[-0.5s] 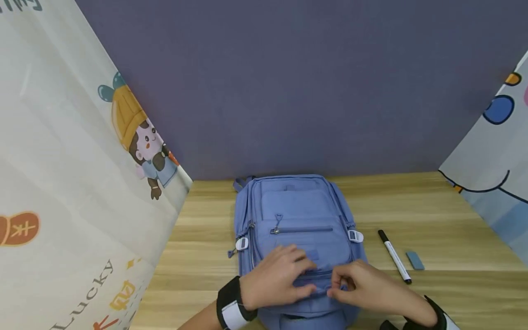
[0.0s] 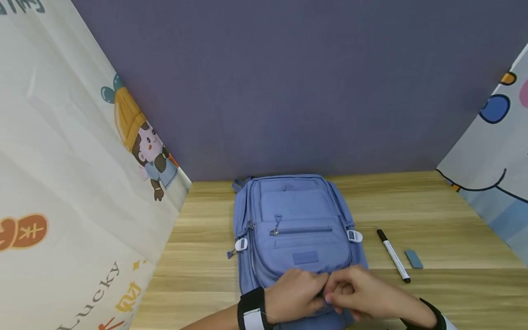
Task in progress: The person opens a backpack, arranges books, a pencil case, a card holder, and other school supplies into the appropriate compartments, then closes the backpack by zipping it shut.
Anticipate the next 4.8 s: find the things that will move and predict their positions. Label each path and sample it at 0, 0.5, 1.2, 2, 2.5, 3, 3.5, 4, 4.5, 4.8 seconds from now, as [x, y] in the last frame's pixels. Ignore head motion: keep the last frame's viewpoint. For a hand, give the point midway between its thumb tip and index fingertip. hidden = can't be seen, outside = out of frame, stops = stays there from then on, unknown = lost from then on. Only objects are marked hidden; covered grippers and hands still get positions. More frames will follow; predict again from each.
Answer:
left hand: [330, 300] [327, 296] [298, 301] [280, 299] [259, 288] [249, 269] [247, 252] [246, 233] [246, 222] [246, 220]
right hand: [333, 302] [336, 293] [334, 292] [307, 297] [308, 297] [309, 297] stops

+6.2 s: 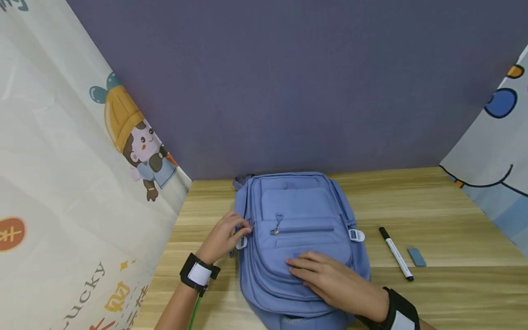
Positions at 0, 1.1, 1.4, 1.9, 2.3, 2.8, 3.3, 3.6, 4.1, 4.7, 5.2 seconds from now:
left hand: [252, 232] [261, 267] [267, 277] [280, 286] [283, 284] [277, 278] [275, 278] [275, 275] [276, 271] [275, 265] [276, 261]
right hand: [297, 281] [298, 277] [298, 276] [295, 278] [283, 291] [284, 283] [286, 284] [293, 285] [304, 285] [337, 280] [357, 275]

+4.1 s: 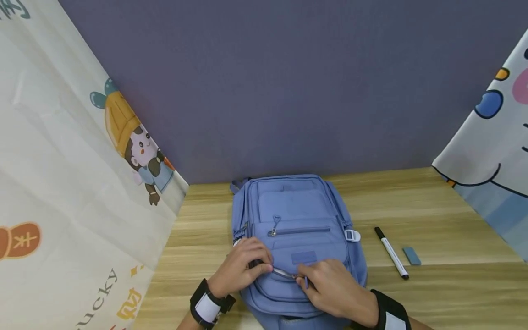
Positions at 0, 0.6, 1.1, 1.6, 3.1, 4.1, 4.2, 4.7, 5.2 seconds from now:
white marker with black cap: [391, 253] [391, 253] [391, 253] [391, 253] [391, 253] [391, 253] [391, 253] [390, 249] [388, 233]
left hand: [274, 272] [273, 266] [274, 263] [273, 264] [268, 270] [269, 210] [268, 201] [267, 182] [266, 183]
right hand: [302, 286] [334, 279] [353, 274] [361, 259] [349, 228] [383, 241] [385, 242] [391, 245] [386, 230]

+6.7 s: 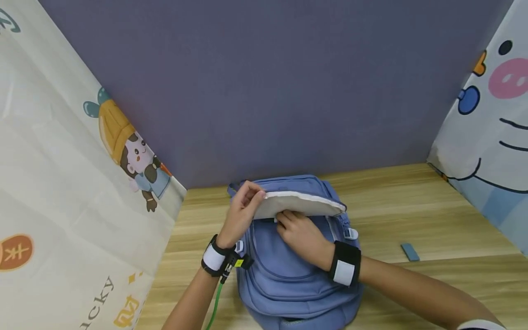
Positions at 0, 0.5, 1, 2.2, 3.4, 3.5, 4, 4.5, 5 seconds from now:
small blue eraser: [410, 252] [410, 252] [410, 252] [401, 252] [305, 252] [302, 255] [298, 251] [294, 246] [289, 241]
right hand: [283, 228] [288, 235] [309, 238] [396, 254] [302, 255] [295, 259] [290, 238] [293, 247] [300, 246]

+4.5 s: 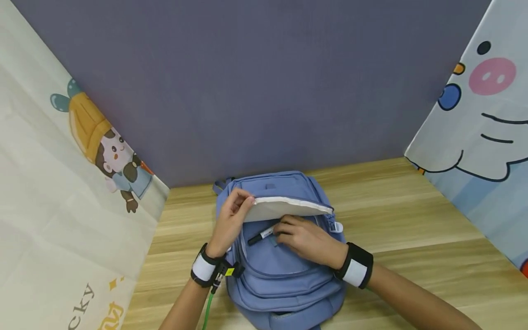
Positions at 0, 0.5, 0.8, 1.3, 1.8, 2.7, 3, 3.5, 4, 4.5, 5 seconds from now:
left hand: [254, 200] [253, 203] [254, 212] [261, 246] [280, 248] [281, 248] [282, 248] [283, 251] [315, 281] [312, 277] [298, 281]
right hand: [281, 245] [288, 243] [333, 196] [330, 208] [329, 218] [344, 255] [342, 267] [322, 286] [318, 286] [319, 270] [321, 271]

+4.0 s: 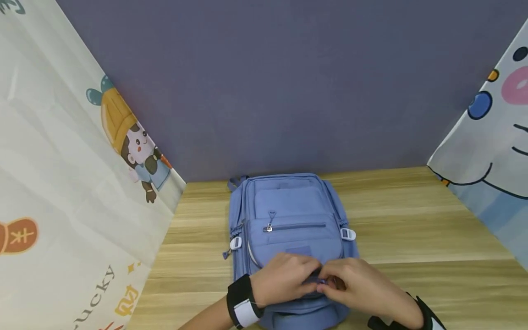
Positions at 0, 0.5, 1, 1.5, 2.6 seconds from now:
left hand: [320, 285] [317, 280] [303, 282] [275, 281] [237, 244]
right hand: [322, 290] [326, 274] [328, 275] [329, 275] [327, 282]

